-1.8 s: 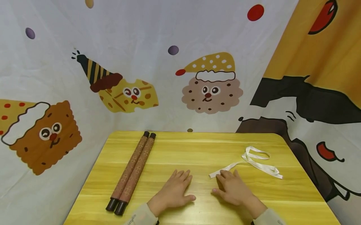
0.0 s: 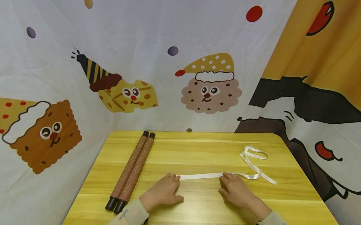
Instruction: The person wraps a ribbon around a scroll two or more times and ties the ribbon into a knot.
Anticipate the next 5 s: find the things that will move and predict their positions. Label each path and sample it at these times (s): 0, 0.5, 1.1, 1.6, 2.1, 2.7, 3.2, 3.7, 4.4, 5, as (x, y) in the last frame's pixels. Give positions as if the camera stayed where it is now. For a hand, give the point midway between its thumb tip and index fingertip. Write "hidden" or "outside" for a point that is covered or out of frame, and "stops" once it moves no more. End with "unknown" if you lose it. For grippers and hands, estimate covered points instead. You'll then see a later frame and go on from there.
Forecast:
white ribbon: (240, 174) (231, 172) (231, 170) (231, 175) (231, 177) (234, 177) (237, 176) (236, 174) stops
left hand: (184, 191) (171, 189) (165, 186) (163, 185) (161, 183) (159, 183) (156, 182) (151, 186) (148, 189) (149, 167)
right hand: (222, 185) (229, 182) (241, 177) (245, 180) (245, 182) (255, 181) (267, 180) (275, 177) (256, 177) (247, 181)

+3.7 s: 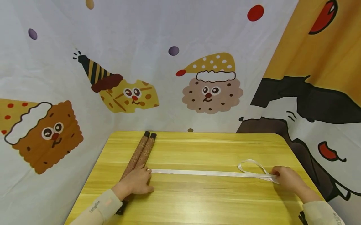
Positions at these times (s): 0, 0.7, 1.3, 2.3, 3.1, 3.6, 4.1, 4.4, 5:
brown rolled scroll with black ends: (136, 164) (136, 164) (136, 164) (135, 170) (144, 170) (166, 170) (186, 172) (193, 175) (196, 178)
left hand: (152, 186) (149, 189) (150, 167) (138, 162) (147, 159) (169, 162) (187, 164) (192, 164) (196, 169)
right hand: (277, 178) (257, 177) (248, 182) stops

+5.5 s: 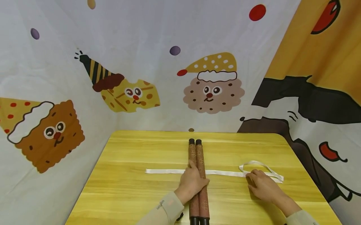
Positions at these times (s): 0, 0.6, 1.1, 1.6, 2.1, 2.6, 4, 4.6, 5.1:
white ribbon: (235, 174) (234, 174) (235, 173) (233, 174) (226, 173) (221, 173) (213, 172) (212, 172) (209, 171)
left hand: (200, 170) (187, 171) (185, 172) (182, 174) (173, 172) (159, 168) (168, 165) (178, 174) (170, 174)

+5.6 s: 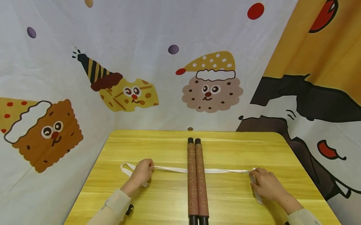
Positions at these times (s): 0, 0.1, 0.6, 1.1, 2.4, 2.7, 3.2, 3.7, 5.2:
white ribbon: (185, 171) (185, 171) (184, 170) (183, 171) (183, 171) (184, 169) (186, 167) (192, 160) (195, 159)
left hand: (154, 169) (151, 169) (147, 169) (161, 170) (174, 173) (178, 166) (185, 161) (193, 161) (201, 163)
right hand: (252, 180) (252, 180) (257, 179) (243, 175) (226, 170) (224, 165) (219, 161) (211, 159) (201, 160)

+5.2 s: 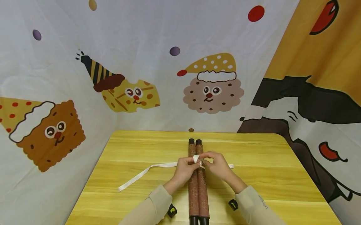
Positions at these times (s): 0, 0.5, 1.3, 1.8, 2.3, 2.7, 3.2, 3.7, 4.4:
white ribbon: (196, 159) (197, 160) (199, 162) (202, 164) (204, 164) (205, 163) (203, 163) (197, 161) (197, 161)
right hand: (202, 161) (200, 165) (207, 165) (216, 167) (239, 165) (247, 159) (214, 164) (200, 166) (199, 168)

